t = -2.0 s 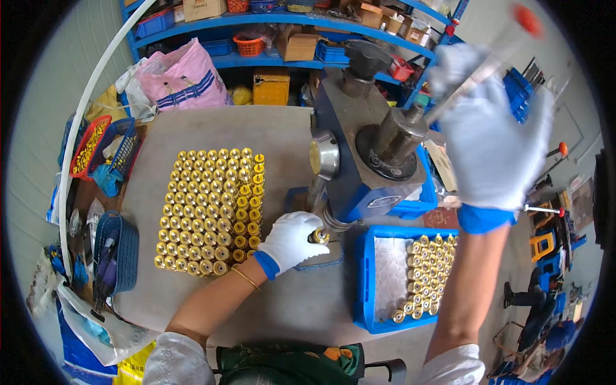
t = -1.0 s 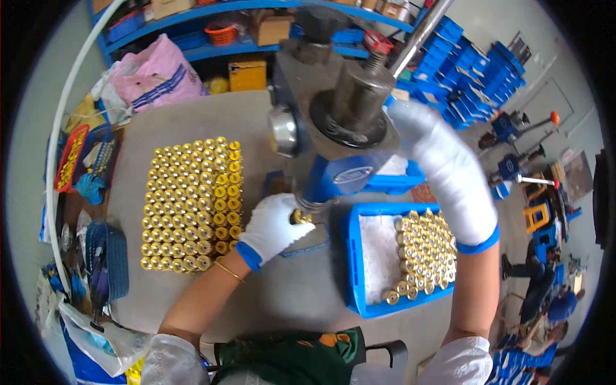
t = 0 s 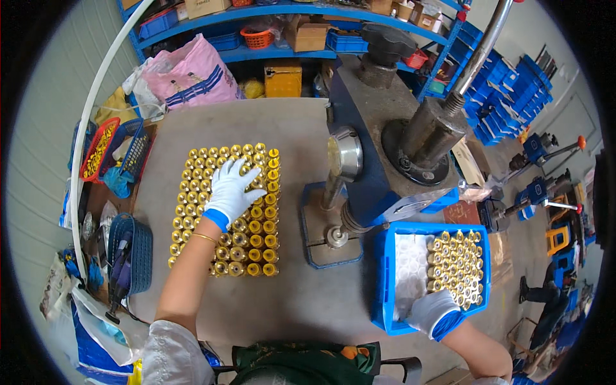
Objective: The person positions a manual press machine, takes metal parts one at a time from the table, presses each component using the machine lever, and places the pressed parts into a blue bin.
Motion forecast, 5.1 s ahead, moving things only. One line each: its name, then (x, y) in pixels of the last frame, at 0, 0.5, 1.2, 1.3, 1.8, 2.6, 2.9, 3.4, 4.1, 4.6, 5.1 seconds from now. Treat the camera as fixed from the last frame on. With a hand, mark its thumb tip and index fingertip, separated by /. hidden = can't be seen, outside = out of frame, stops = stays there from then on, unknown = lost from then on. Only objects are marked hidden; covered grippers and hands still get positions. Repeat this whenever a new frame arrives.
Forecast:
steel press lever with red knob: (484, 46) (484, 46) (484, 46) (484, 46) (525, 163) (475, 69) (489, 47) (489, 47) (505, 72) (436, 246) (463, 59)
round brass part: (409, 313) (406, 312) (357, 241) (349, 237) (336, 234) (337, 233) (319, 225) (245, 193) (254, 196) stops
round brass part: hidden hidden hidden hidden (425, 305) (425, 305) (430, 306) (395, 268) (334, 235) (335, 236) (330, 230)
left hand: (260, 193)/(256, 171) (263, 192)/(257, 166) (316, 240)/(313, 208) (325, 246)/(323, 213) (346, 246)/(341, 226) (346, 243)/(343, 227) (324, 231)/(317, 219) (256, 204)/(253, 185) (342, 249)/(338, 221) (348, 251)/(343, 231) (341, 239)/(334, 225)
right hand: (417, 315)/(420, 317) (410, 316)/(415, 317) (361, 250)/(364, 234) (346, 244)/(346, 227) (586, 149)/(548, 110) (560, 125)/(497, 90) (426, 303)/(435, 297) (391, 282)/(399, 258) (572, 111)/(521, 61) (412, 284)/(436, 232) (440, 187)/(433, 185)

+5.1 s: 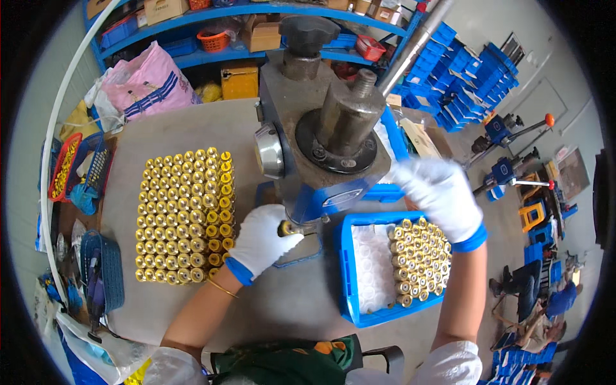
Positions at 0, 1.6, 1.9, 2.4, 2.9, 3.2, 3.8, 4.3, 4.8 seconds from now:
steel press lever with red knob: (416, 43) (430, 238) (390, 221) (411, 230) (432, 32) (432, 32) (432, 32) (445, 44) (398, 237)
round brass part: (288, 228) (210, 213) stops
round brass part: hidden (302, 233) (291, 231) (286, 232) (280, 225) (206, 211) (208, 220) (210, 228) (210, 228)
round brass part: hidden hidden hidden hidden hidden (402, 247) (307, 237) (290, 235) (294, 233)
left hand: (300, 236)/(292, 223) (314, 244)/(304, 226) (303, 241)/(297, 224) (295, 241)/(290, 219) (290, 232)/(282, 220) (221, 217)/(210, 205) (214, 235)/(212, 214) (297, 246)/(289, 217) (306, 244)/(300, 225)
right hand: (396, 175)/(390, 173) (427, 294)/(447, 227) (371, 259)/(387, 221) (435, 333)/(436, 237) (403, 243)/(413, 238) (402, 249)/(409, 242) (305, 244)/(313, 230) (500, 74)/(446, 42) (373, 275)/(399, 226)

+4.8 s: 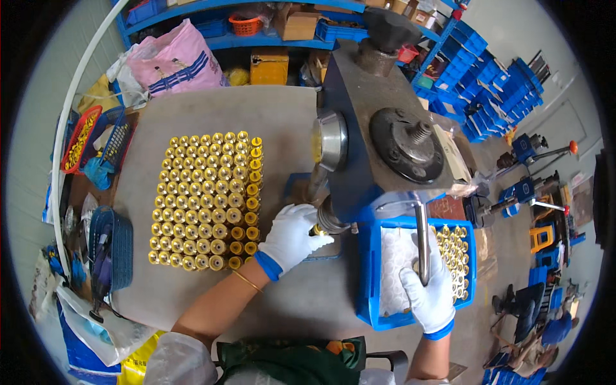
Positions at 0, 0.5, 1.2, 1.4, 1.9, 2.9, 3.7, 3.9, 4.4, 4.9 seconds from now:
steel press lever with red knob: (423, 243) (490, 47) (490, 47) (490, 47) (490, 47) (415, 232) (453, 73) stops
round brass part: (319, 229) (315, 227) (231, 229) stops
round brass part: hidden hidden (422, 250) (360, 237) (320, 229) (320, 227) (308, 221) (244, 208) (229, 247) (231, 247)
round brass part: hidden hidden hidden hidden hidden hidden hidden (417, 278) (348, 236) (314, 228)
left hand: (328, 240)/(322, 221) (325, 236)/(321, 220) (236, 238)/(233, 221) (237, 244)/(234, 221) (322, 242)/(318, 214) (330, 235)/(325, 215) (312, 229)/(306, 217) (253, 215)/(243, 200) (232, 257)/(231, 236) (311, 241)/(305, 208)
right hand: (395, 278)/(424, 232) (489, 158)/(458, 121) (416, 259)/(424, 254) (362, 245)/(368, 230) (455, 106)/(425, 83) (397, 267)/(403, 245) (426, 255)/(430, 252) (415, 282)/(425, 278) (348, 246)/(354, 230) (435, 98)/(417, 92)

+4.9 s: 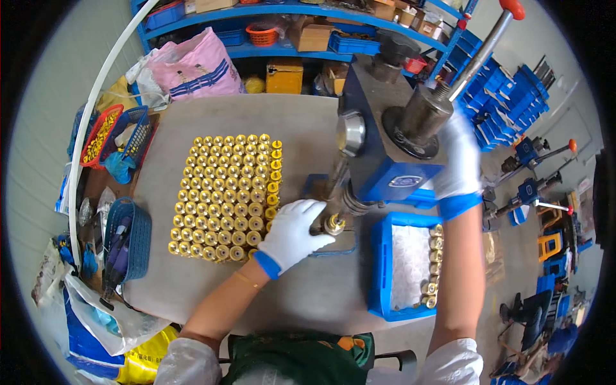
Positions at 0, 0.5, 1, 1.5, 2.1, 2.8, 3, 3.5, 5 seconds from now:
steel press lever with red knob: (479, 58) (434, 236) (471, 213) (432, 70) (432, 70) (476, 73) (478, 234) (476, 235) (486, 63)
round brass part: (333, 224) (334, 225) (338, 221) (326, 217) (253, 254) stops
round brass part: hidden hidden hidden hidden (401, 250) (331, 225) (336, 223) (340, 223) (278, 138)
left hand: (330, 236)/(325, 204) (346, 236)/(338, 220) (345, 230)/(338, 211) (332, 226)/(326, 212) (254, 266)/(253, 245) (335, 238)/(331, 209) (342, 238)/(334, 221) (343, 235)/(339, 219) (288, 161)/(282, 138)
right hand: (442, 102)/(426, 97) (416, 270)/(440, 229) (487, 280)/(502, 213) (429, 268)/(435, 267) (398, 261)/(403, 240) (542, 96)/(483, 62) (518, 243)/(500, 235) (483, 265)/(482, 214) (335, 230)/(340, 212)

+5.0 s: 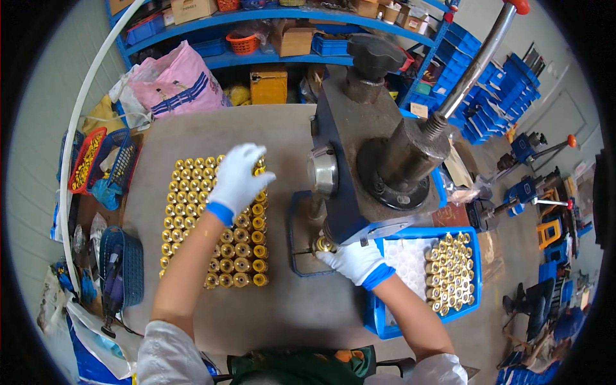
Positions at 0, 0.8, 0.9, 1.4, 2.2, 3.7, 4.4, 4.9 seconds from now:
steel press lever with red knob: (478, 63) (424, 260) (416, 250) (438, 75) (438, 75) (464, 79) (473, 61) (473, 61)
round brass part: (325, 244) (325, 246) (322, 247) (317, 241) (255, 167) (261, 169) stops
round brass part: hidden hidden hidden hidden (381, 240) (325, 243) (255, 174) (258, 177)
round brass part: hidden hidden hidden hidden hidden hidden (434, 253) (326, 243)
left hand: (272, 180)/(265, 156) (335, 257)/(332, 239) (331, 255)/(329, 237) (322, 245)/(317, 231) (264, 175)/(258, 158) (331, 252)/(328, 236) (263, 182)/(258, 167) (266, 191)/(259, 167)
right hand: (325, 249)/(329, 230) (402, 297)/(419, 256) (397, 298)/(415, 256) (443, 199)/(435, 190) (384, 249)/(386, 233) (549, 110)/(476, 72) (426, 262)/(435, 249) (324, 253)/(330, 237)

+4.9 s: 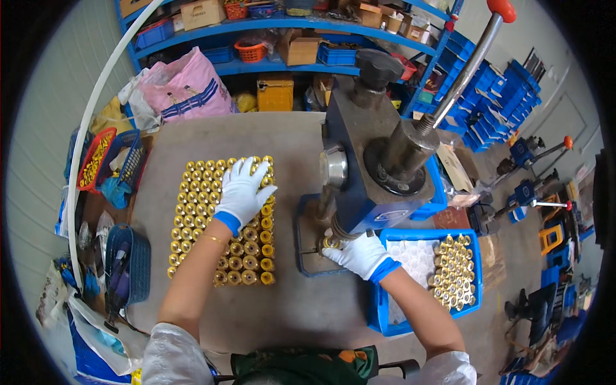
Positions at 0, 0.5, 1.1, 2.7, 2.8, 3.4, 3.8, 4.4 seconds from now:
steel press lever with red knob: (467, 69) (502, 255) (445, 236) (464, 68) (464, 68) (426, 249) (467, 89) (470, 65)
round brass part: (330, 243) (339, 244) (327, 240) (268, 194) (268, 194) (268, 194) (268, 194) hidden
round brass part: hidden hidden hidden (330, 242) (330, 241) (331, 245) (328, 241) (261, 193)
left hand: (273, 193)/(267, 170) (333, 254)/(325, 239) (334, 251)/(329, 233) (333, 252)/(326, 227) (336, 254)/(329, 230) (341, 254)/(335, 238) (338, 249)/(333, 232) (268, 199)/(260, 184)
right hand: (328, 253)/(335, 238) (547, 265)/(563, 266) (462, 303)/(462, 244) (431, 141)/(411, 120) (476, 86)/(445, 72) (411, 283)/(434, 239) (543, 102)/(487, 73) (438, 295)/(443, 293)

